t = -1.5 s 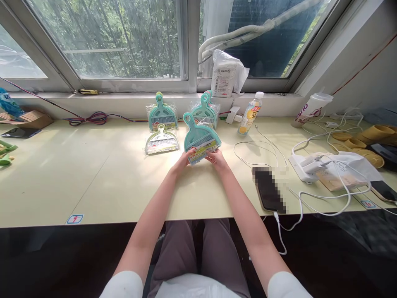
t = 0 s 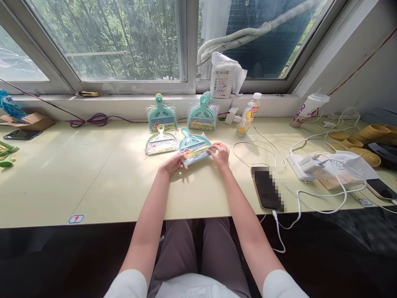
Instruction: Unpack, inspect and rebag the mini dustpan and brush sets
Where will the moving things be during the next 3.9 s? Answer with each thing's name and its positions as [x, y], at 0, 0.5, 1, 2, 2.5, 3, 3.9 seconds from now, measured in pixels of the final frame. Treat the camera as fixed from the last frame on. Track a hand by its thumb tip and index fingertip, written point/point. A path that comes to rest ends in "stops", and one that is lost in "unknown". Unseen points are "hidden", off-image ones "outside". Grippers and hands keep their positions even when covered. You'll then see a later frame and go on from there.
teal dustpan and brush set: [195, 147] [205, 138] [200, 134] [201, 119] stops
green dustpan: [161, 142] [161, 142] [161, 142] [159, 142] [174, 162] [196, 149] [191, 144]
green brush with gray bristles: [161, 141] [161, 141] [161, 141] [158, 140] [174, 160] [196, 148] [191, 143]
colorful paper label: [162, 147] [162, 147] [162, 147] [161, 146] [173, 171] [196, 161] [193, 152]
clear plastic bag: [161, 144] [161, 144] [161, 144] [159, 143] [174, 164] [196, 152] [191, 149]
left hand: [187, 158]/[190, 156] [197, 157]/[191, 139] [186, 139]/[185, 134] [180, 136]/[174, 126] [186, 157]/[180, 145] [184, 150]/[189, 150] [182, 152]/[183, 148]
right hand: [208, 149]/[208, 148] [215, 147]/[219, 143] [210, 144]/[214, 142] [210, 132]/[220, 126] [190, 160]/[188, 160] [211, 150]/[211, 145] [200, 152]/[205, 151]

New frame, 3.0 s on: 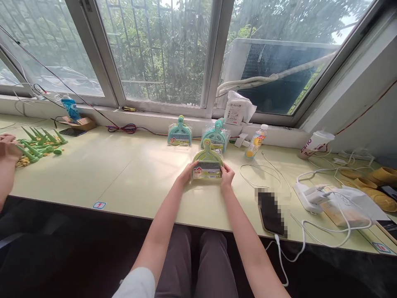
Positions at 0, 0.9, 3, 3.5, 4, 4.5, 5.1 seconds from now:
green dustpan: [207, 163] [203, 158] [207, 166] [216, 174] [215, 172] [217, 172] [195, 171]
green brush with gray bristles: [207, 162] [203, 158] [206, 167] [212, 176] [212, 174] [215, 173] [228, 182]
colorful paper label: [207, 173] [205, 165] [243, 167] [254, 179] stops
clear plastic bag: [207, 166] [203, 162] [147, 163] stops
left hand: [197, 162]/[201, 163] [195, 164]/[196, 161] [195, 159]/[196, 164] [208, 164]/[209, 170] [206, 163]/[208, 164] [208, 163]/[211, 161] [185, 162]/[188, 163]
right hand: [221, 166]/[220, 162] [211, 166]/[215, 167] [246, 167]/[232, 166] [214, 166]/[213, 164] [213, 166]/[214, 165] [216, 165]/[219, 167] [224, 171]/[225, 173]

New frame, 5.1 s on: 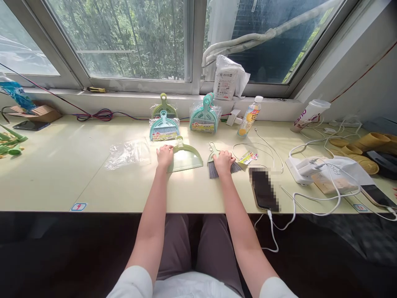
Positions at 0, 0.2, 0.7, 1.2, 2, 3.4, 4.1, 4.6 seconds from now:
green dustpan: [185, 156] [185, 156] [186, 158] [191, 159] [197, 171] [191, 149] [194, 152] [192, 148]
green brush with gray bristles: [220, 164] [220, 163] [219, 166] [208, 164] [197, 171] [192, 151] [193, 153] [192, 149]
colorful paper label: [247, 158] [247, 158] [247, 158] [247, 158] [247, 158] [239, 152] [192, 160] [191, 156]
left hand: [172, 148]/[176, 149] [173, 148]/[175, 149] [174, 151]/[175, 151] [186, 149]/[185, 149] [197, 157]/[199, 156] [187, 151]/[186, 143] [192, 155]/[192, 148] [188, 154]/[188, 145]
right hand: [216, 154]/[217, 155] [214, 155]/[217, 155] [212, 157]/[215, 157] [203, 153]/[207, 153] [203, 158]/[201, 157] [233, 156]/[229, 153] [206, 158]/[196, 156] [200, 159]/[194, 151]

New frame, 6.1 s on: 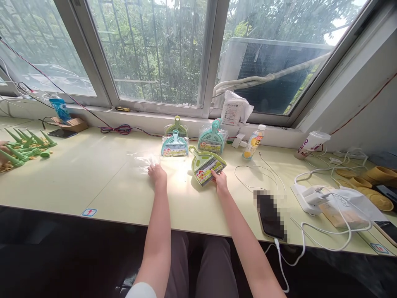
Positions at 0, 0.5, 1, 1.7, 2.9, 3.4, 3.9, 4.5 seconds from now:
green dustpan: [207, 166] [207, 167] [207, 169] [206, 171] [209, 162] [210, 160] [215, 160] [214, 161]
green brush with gray bristles: [207, 165] [207, 166] [207, 168] [206, 170] [209, 162] [210, 160] [215, 160] [214, 161]
clear plastic bag: [143, 164] [151, 161] [176, 159] [187, 155] [207, 155] [210, 158] [215, 159] [215, 161]
left hand: [158, 168]/[161, 166] [160, 163]/[164, 154] [179, 168]/[185, 162] [186, 168]/[197, 158] [199, 164]/[200, 156] [201, 167]/[204, 161] [210, 177]/[212, 168] [209, 170]/[210, 166]

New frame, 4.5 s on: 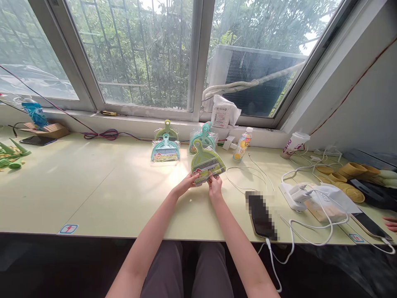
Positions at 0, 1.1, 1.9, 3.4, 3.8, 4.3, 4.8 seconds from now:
green dustpan: [206, 165] [187, 163] [196, 170] [200, 153] [201, 143] stops
green brush with gray bristles: [206, 165] [187, 163] [196, 170] hidden [201, 143] stops
colorful paper label: [207, 172] [189, 168] [196, 176] hidden [200, 149] stops
clear plastic bag: [206, 166] [188, 166] [195, 173] [200, 153] [201, 144] stops
left hand: [201, 175]/[202, 171] [182, 169]/[181, 165] [189, 181]/[189, 172] [187, 156]/[190, 152] [190, 151]/[190, 145] [191, 153]/[187, 142] [191, 157]/[189, 145]
right hand: [209, 171]/[211, 171] [207, 174]/[208, 166] [209, 175]/[209, 170] [212, 155]/[212, 157] [212, 151]/[216, 150] [211, 152]/[214, 152] [214, 153]/[214, 154]

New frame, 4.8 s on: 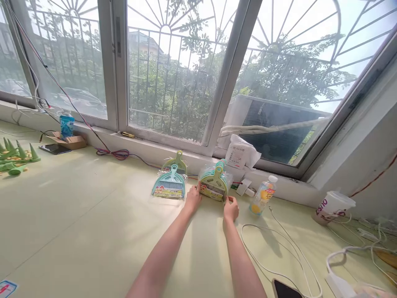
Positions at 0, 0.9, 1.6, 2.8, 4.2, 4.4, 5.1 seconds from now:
teal dustpan and brush set: [169, 185] [169, 185] [169, 185] [176, 219] [205, 219] [207, 223] [204, 221]
left hand: [199, 196]/[200, 181] [196, 194]/[198, 197] [195, 195]/[203, 191] [179, 247]/[185, 234] [194, 220]/[198, 218] [195, 217]/[198, 222] [181, 202]/[182, 202]
right hand: [228, 197]/[227, 199] [226, 197]/[226, 198] [227, 198]/[227, 199] [205, 228]/[204, 226] [215, 225]/[216, 225] [217, 225]/[221, 224] [216, 226]/[220, 221]

